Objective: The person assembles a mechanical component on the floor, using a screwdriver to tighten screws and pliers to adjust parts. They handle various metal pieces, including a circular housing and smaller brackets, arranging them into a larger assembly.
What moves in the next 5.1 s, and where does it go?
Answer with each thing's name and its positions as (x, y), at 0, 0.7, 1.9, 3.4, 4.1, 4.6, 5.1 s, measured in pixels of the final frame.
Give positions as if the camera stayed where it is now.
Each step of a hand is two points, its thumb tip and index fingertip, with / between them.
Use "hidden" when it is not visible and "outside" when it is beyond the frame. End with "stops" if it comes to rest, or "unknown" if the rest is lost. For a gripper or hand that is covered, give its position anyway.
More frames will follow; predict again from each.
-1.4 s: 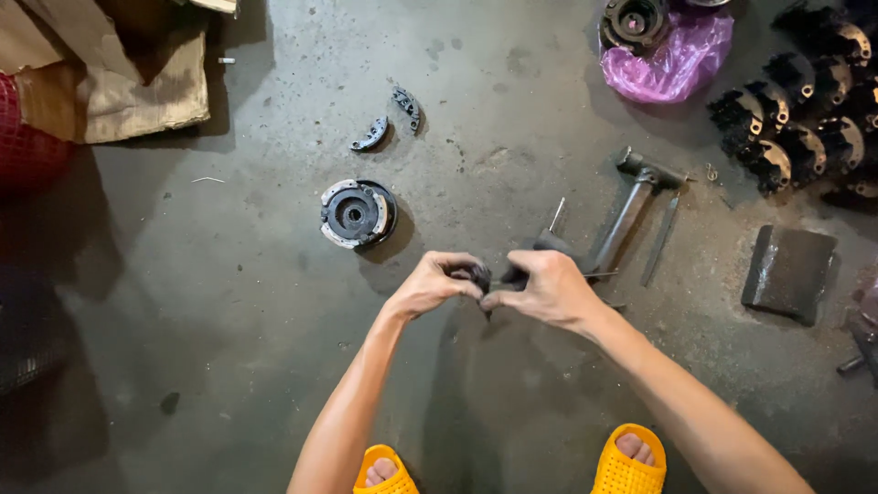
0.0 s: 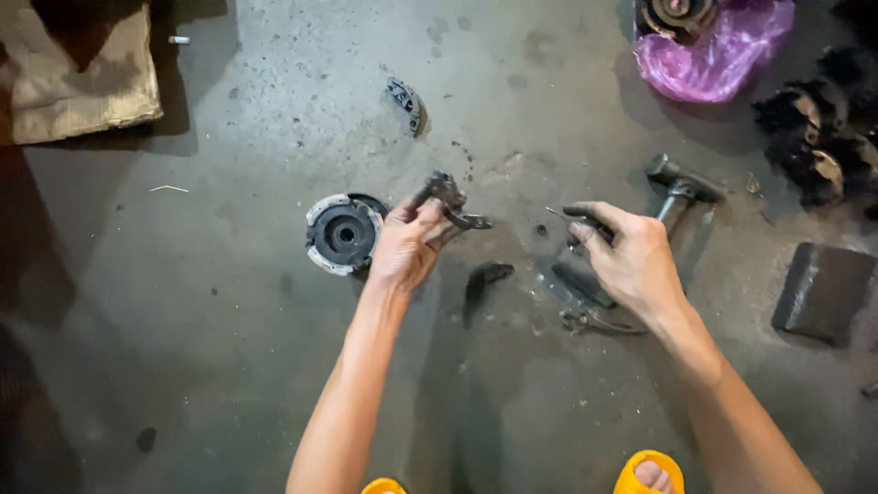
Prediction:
curved metal clutch shoe: (449, 200) (511, 259) (460, 215) stops
curved metal clutch shoe: (406, 104) (406, 104) (390, 79) (509, 281) (489, 283) (469, 275) (470, 250)
thin metal rod tool: (573, 220) (601, 266) hidden (585, 279) (564, 233) (676, 235) (729, 366)
left hand: (439, 202)/(435, 183) (517, 250)/(516, 232) (386, 70)/(360, 77) (478, 270)/(471, 248) (474, 281)/(464, 258) (454, 280)/(444, 256) (457, 256)/(452, 234)
right hand: (578, 236)/(570, 220) (554, 257)/(551, 255) (593, 213)/(583, 207) (521, 272)/(522, 267) (522, 241)/(543, 237) (651, 237)/(658, 229) (623, 284)/(626, 268)

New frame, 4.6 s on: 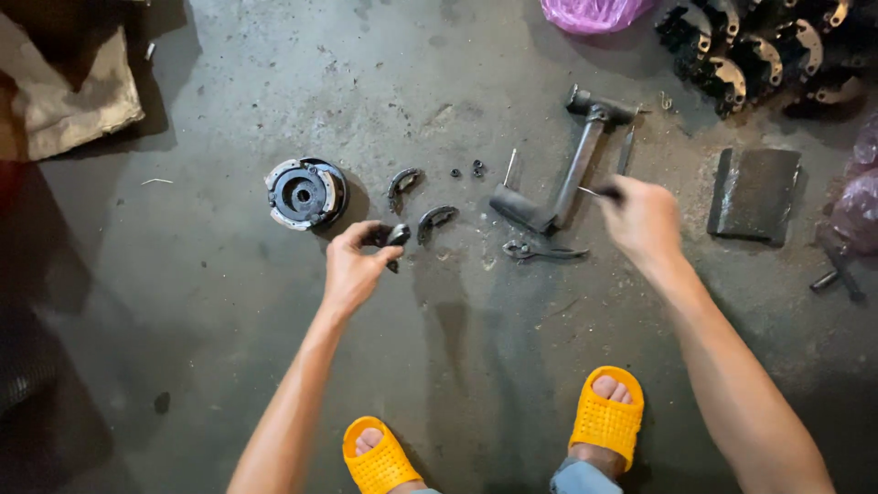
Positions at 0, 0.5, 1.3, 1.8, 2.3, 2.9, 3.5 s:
curved metal clutch shoe: (436, 218) (436, 218) (510, 288) (543, 354) (722, 164) (823, 115) hidden
curved metal clutch shoe: (392, 240) (401, 219) (390, 275) (371, 309) (554, 110) (566, 62) (564, 202)
thin metal rod tool: (604, 196) (656, 322) (656, 322) (656, 322) (656, 322) (656, 322) hidden
left hand: (401, 254)/(390, 231) (407, 233)/(401, 212) (392, 297)/(377, 272) (367, 323)/(350, 309) (537, 132)/(530, 126) (544, 107)/(528, 95) (545, 224)/(546, 205)
right hand: (595, 204)/(602, 197) (566, 252)/(566, 234) (506, 310)/(515, 292) (534, 377)/(539, 370) (683, 169)/(689, 174) (794, 126)/(794, 117) (662, 225)/(649, 191)

